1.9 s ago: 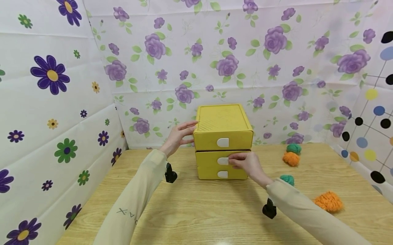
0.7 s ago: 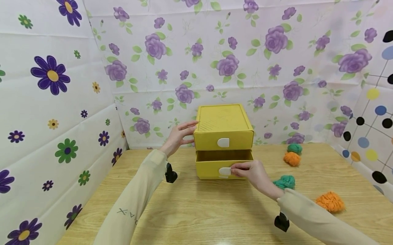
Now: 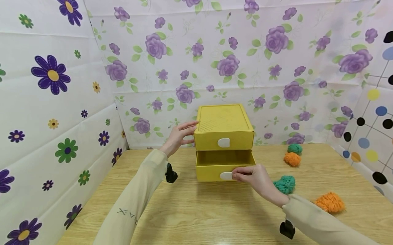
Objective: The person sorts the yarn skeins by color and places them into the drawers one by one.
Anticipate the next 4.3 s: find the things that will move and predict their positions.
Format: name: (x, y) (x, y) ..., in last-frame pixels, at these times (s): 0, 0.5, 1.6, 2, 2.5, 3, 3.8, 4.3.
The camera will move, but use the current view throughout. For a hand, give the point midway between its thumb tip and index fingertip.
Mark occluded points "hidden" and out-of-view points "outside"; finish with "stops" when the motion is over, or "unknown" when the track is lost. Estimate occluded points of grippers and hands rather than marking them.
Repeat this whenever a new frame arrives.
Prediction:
right hand: (230, 173) (242, 162) (279, 144) (284, 146) (290, 149) (287, 153) stops

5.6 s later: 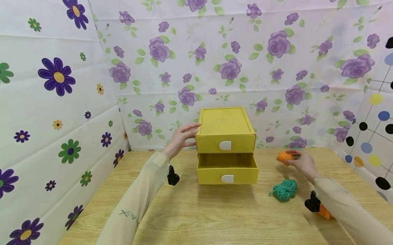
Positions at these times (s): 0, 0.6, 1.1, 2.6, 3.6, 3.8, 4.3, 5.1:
small orange yarn skein: (285, 158) (282, 158) (280, 160) (268, 159) (234, 156) (227, 155) (217, 155) (210, 161)
right hand: (280, 156) (277, 155) (276, 156) (266, 156) (231, 153) (225, 152) (215, 152) (209, 151)

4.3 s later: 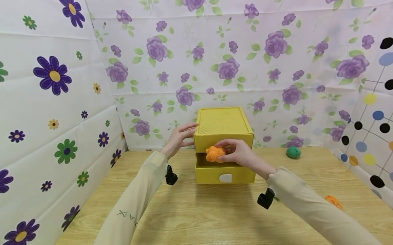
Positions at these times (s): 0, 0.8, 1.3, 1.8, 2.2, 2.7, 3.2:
small orange yarn skein: (216, 154) (208, 161) (206, 164) stops
right hand: (213, 152) (207, 150) (211, 148) (228, 146) (248, 144) (271, 145) (294, 151)

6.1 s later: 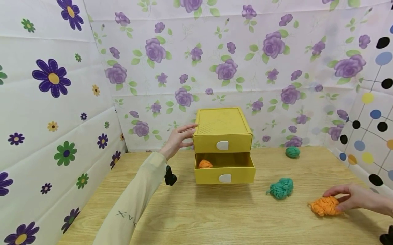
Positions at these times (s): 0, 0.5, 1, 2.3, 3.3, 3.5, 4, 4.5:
large orange yarn skein: (326, 207) (327, 208) (319, 197) (281, 171) (255, 155) (250, 154) (241, 153) (235, 154)
right hand: (324, 200) (326, 201) (319, 191) (283, 168) (258, 153) (253, 151) (243, 151) (238, 152)

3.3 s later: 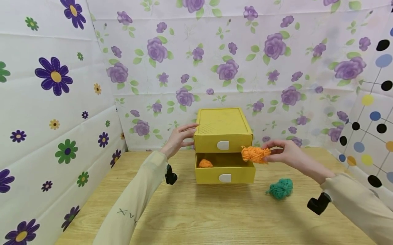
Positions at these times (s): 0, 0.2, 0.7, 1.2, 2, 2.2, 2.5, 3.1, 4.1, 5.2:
large orange yarn skein: (255, 154) (251, 154) (242, 153) (236, 154) (235, 155) (235, 155) (228, 162) stops
right hand: (258, 153) (254, 151) (244, 151) (238, 152) (237, 153) (237, 153) (236, 153) (235, 153) (232, 169) (228, 175)

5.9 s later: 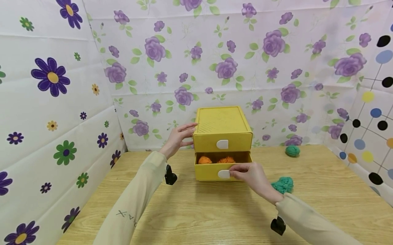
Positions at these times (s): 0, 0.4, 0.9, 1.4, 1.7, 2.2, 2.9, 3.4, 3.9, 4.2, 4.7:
yellow middle drawer with white tab: (223, 172) (223, 168) (223, 163) stops
right hand: (227, 171) (225, 165) (224, 160) (224, 159) (226, 160) (227, 170) (224, 173) (224, 173) (224, 174) (224, 175) (224, 177)

